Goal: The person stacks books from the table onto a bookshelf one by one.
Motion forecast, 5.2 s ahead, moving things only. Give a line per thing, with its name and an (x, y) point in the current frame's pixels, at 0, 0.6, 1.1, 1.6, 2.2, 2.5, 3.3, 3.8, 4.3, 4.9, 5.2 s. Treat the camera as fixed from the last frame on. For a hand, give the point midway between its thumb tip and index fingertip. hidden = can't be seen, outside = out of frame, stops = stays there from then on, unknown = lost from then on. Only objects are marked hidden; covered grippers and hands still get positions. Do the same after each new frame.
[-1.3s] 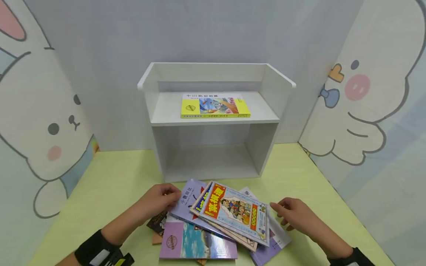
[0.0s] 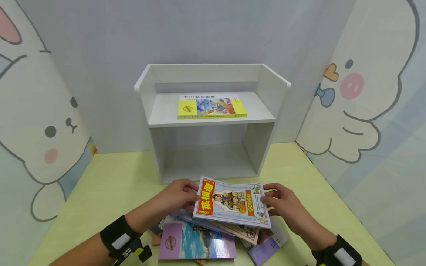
light blue book with red title banner: (232, 202) (214, 160) (210, 149) (209, 150) (210, 161) (210, 162) (211, 173) stops
beige book with blue title banner: (236, 231) (236, 231) (236, 231) (236, 231) (236, 231) (236, 231) (236, 231) (236, 231) (230, 222) (230, 212) (223, 202)
left hand: (203, 194) (190, 157) (188, 146) (188, 150) (192, 163) (191, 164) (186, 182) (173, 195) (201, 196) (202, 198) (197, 195)
right hand: (264, 191) (244, 149) (235, 138) (233, 140) (230, 153) (230, 154) (248, 173) (275, 201) (263, 205) (259, 192) (254, 188)

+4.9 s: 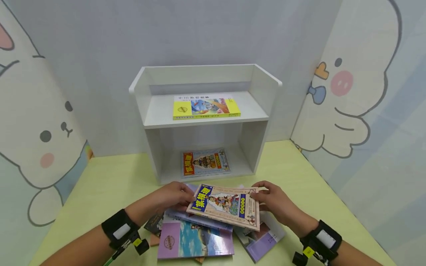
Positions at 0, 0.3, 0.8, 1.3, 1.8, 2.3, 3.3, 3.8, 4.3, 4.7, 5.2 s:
beige book with blue title banner: (224, 206) (219, 197) (210, 172) (206, 153) (205, 152) (204, 160) (205, 163) (203, 169) stops
left hand: (199, 197) (194, 194) (187, 170) (188, 157) (189, 156) (189, 165) (189, 167) (180, 182) (169, 197) (176, 197) (181, 196)
right hand: (255, 190) (250, 185) (241, 162) (232, 141) (230, 141) (228, 149) (228, 155) (239, 168) (253, 194) (245, 205) (235, 205)

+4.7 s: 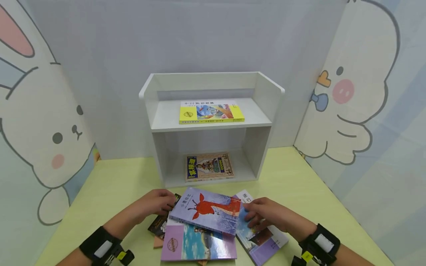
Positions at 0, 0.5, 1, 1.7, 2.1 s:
lavender book with red deer: (206, 210) (206, 210) (209, 206) (214, 174) (213, 153)
left hand: (180, 199) (185, 199) (185, 199) (180, 173) (175, 152)
right hand: (248, 208) (238, 208) (243, 201) (249, 166) (251, 144)

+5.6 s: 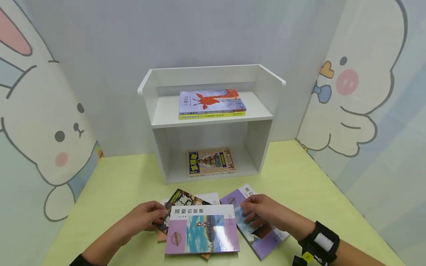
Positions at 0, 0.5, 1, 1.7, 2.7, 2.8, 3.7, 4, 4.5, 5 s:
pink-purple book with whale and sea cover: (202, 229) (202, 228) (203, 221) (212, 185) (213, 154) (213, 154) (213, 160) (213, 160) (213, 161) (215, 176)
left hand: (171, 211) (177, 218) (178, 212) (187, 180) (193, 151) (193, 151) (198, 157) (199, 158) (193, 161) (168, 198)
right hand: (245, 206) (236, 217) (237, 209) (240, 174) (236, 146) (236, 147) (236, 155) (234, 158) (235, 158) (244, 204)

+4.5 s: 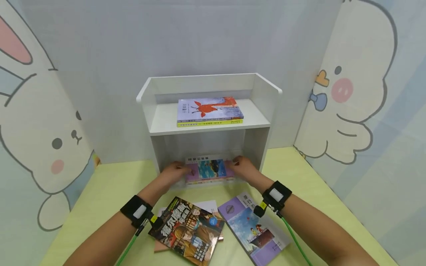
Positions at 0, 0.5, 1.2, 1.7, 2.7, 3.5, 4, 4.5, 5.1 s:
pink-purple book with whale and sea cover: (210, 168) (208, 184) stops
dark illustrated comic book: (188, 230) (188, 230) (192, 231) (203, 213) (212, 162) (210, 160) (209, 164) stops
left hand: (191, 167) (166, 205) (174, 217) (179, 209) (194, 163) (190, 161) (192, 165) stops
right hand: (233, 164) (242, 211) (226, 226) (233, 205) (235, 154) (231, 153) (229, 156) (229, 161) (232, 156)

